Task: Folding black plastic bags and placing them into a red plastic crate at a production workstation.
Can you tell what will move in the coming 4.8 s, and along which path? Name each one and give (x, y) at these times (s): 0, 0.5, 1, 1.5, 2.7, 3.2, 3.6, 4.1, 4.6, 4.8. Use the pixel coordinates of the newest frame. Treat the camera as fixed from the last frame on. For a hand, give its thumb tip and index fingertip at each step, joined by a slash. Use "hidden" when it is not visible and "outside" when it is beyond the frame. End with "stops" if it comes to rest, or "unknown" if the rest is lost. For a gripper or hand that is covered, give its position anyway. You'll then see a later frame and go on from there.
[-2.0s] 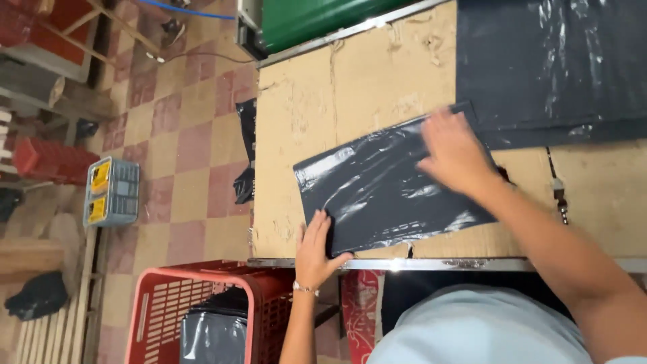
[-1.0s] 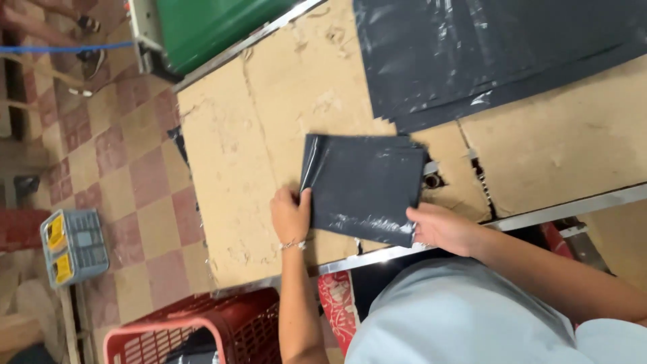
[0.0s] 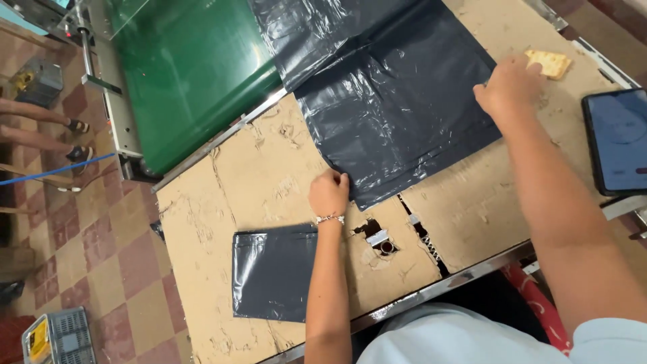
black plastic bag bundle: (389, 86) (374, 66) (393, 138) (418, 221) (395, 146) (403, 171) (408, 183) (406, 178) (467, 181) (478, 160)
left hand: (343, 176)/(341, 183) (402, 187)/(358, 164) (329, 286)/(339, 267) outside (387, 164)/(375, 139) (287, 164)/(318, 153) (312, 181)/(307, 179) (380, 256)/(372, 256) (416, 151)/(432, 177) (399, 131)/(413, 144)
right hand: (476, 87)/(505, 72) (455, 55)/(457, 42) (573, 158)/(543, 125) outside/(612, 129) (397, 51)/(420, 27) (465, 142)/(461, 140) (534, 170)/(488, 176) (465, 242)/(450, 188) (479, 254)/(461, 239) (521, 203)/(506, 213)

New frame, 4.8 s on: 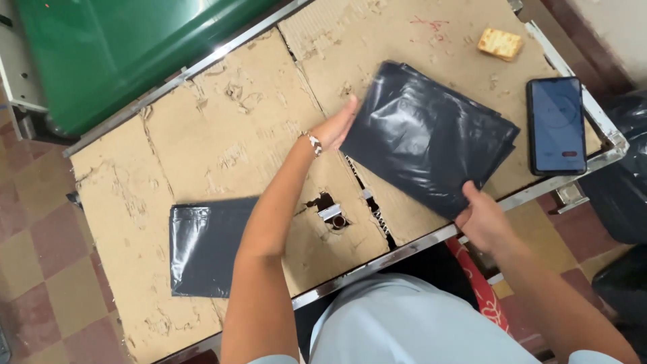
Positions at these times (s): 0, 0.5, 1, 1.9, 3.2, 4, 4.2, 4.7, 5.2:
black plastic bag bundle: (430, 136) (449, 139) (254, 212) (233, 237) outside outside outside outside hidden
left hand: (357, 100)/(370, 116) (391, 119)/(380, 113) (176, 254)/(159, 263) (205, 238)/(170, 237) unknown
right hand: (465, 180)/(450, 189) (472, 179)/(455, 174) (308, 229)/(305, 212) (275, 330)/(244, 309) outside outside outside (263, 315)/(260, 316) (296, 329)/(292, 328)

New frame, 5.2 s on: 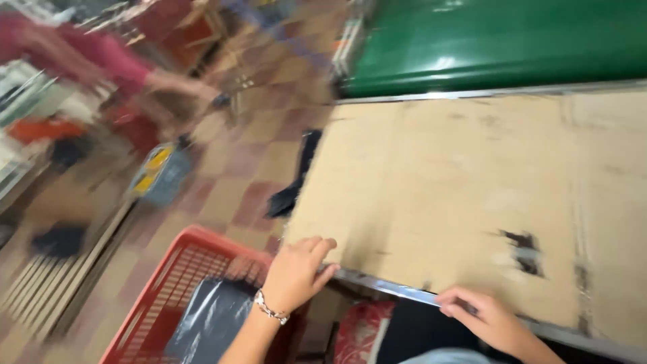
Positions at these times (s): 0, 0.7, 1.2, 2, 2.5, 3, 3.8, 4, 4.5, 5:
left hand: (335, 266)/(331, 248) (482, 202)/(477, 205) (486, 203)/(483, 206) (483, 203)/(481, 206) (487, 204)/(483, 205) (488, 205)/(483, 206) (490, 209)/(487, 214) (491, 209)/(488, 213) stops
right hand: (446, 307)/(439, 306) outside outside outside unknown

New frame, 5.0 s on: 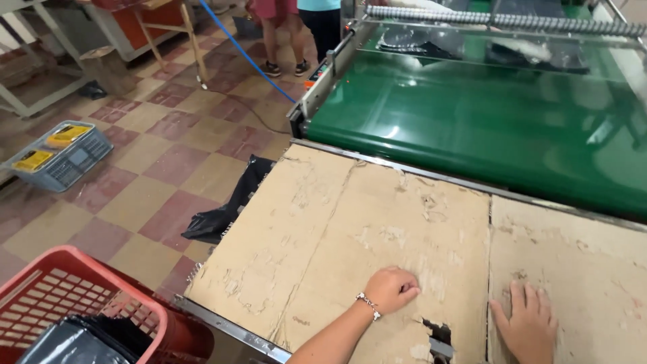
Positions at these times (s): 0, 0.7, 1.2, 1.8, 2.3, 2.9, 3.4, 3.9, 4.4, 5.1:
black plastic bag bundle: (423, 38) (423, 38) (423, 38) (423, 38) (423, 38) (405, 95) (369, 172) (352, 278) (370, 211) (356, 203)
black plastic bag bundle: (534, 49) (534, 49) (534, 49) (534, 49) (534, 49) (550, 137) (528, 253) stops
left hand: (416, 289)/(411, 294) (416, 288)/(410, 293) (417, 288)/(411, 294) (417, 286)/(411, 294) (404, 202)/(403, 207) (360, 154)/(370, 159) (315, 234)/(314, 235) outside/(249, 336) (291, 250)/(267, 252) (266, 291)/(264, 291)
right hand: (493, 305)/(514, 286) (492, 296)/(514, 284) (491, 294)/(516, 283) (491, 302)/(513, 286) (534, 238)/(527, 236) (545, 201)/(533, 206) (411, 301)/(441, 268) outside (416, 226)/(434, 221) (432, 303)/(442, 281)

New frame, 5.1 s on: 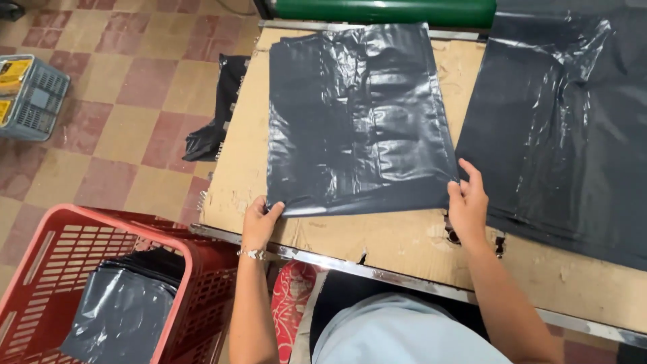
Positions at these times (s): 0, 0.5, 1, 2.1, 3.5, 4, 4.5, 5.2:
black plastic bag bundle: (359, 121) (350, 129) (343, 120) (370, 180) (379, 189) (329, 180) stops
black plastic bag bundle: (561, 126) (561, 126) (561, 126) (561, 126) (561, 126) (561, 126) (554, 159) (561, 156)
left hand: (279, 206)/(277, 207) (312, 198)/(278, 179) (382, 150)/(370, 125) (292, 149)/(270, 134) (301, 163)/(305, 174) (294, 163)/(275, 167) (532, 249)/(531, 202) (510, 233)/(521, 228)
right hand: (450, 187)/(460, 163) (432, 181)/(459, 150) (399, 73)/(426, 65) (439, 187)/(420, 173) (415, 217)/(407, 226) (536, 243)/(529, 231) (646, 223)/outside outside

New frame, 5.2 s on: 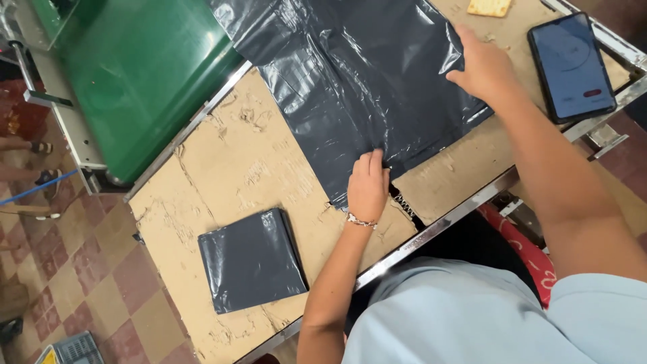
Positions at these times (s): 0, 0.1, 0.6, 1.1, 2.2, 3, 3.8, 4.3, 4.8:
black plastic bag bundle: (364, 81) (363, 79) (354, 60) (384, 206) (352, 110) (348, 109) (369, 143) (377, 142) (428, 146)
left hand: (382, 169)/(384, 160) (379, 169)/(384, 162) (379, 185)/(359, 164) outside (273, 153)/(267, 155) (307, 116)/(313, 110) (298, 187)/(269, 175) (350, 232)/(343, 236) (352, 115)/(379, 145)
right hand: (452, 74)/(459, 26) (451, 73)/(455, 27) (451, 49)/(429, 41) (584, 242)/(577, 209) (349, 18)/(356, 6) (322, 2)/outside (454, 114)/(437, 130) (414, 221)/(387, 177) (443, 219)/(428, 205)

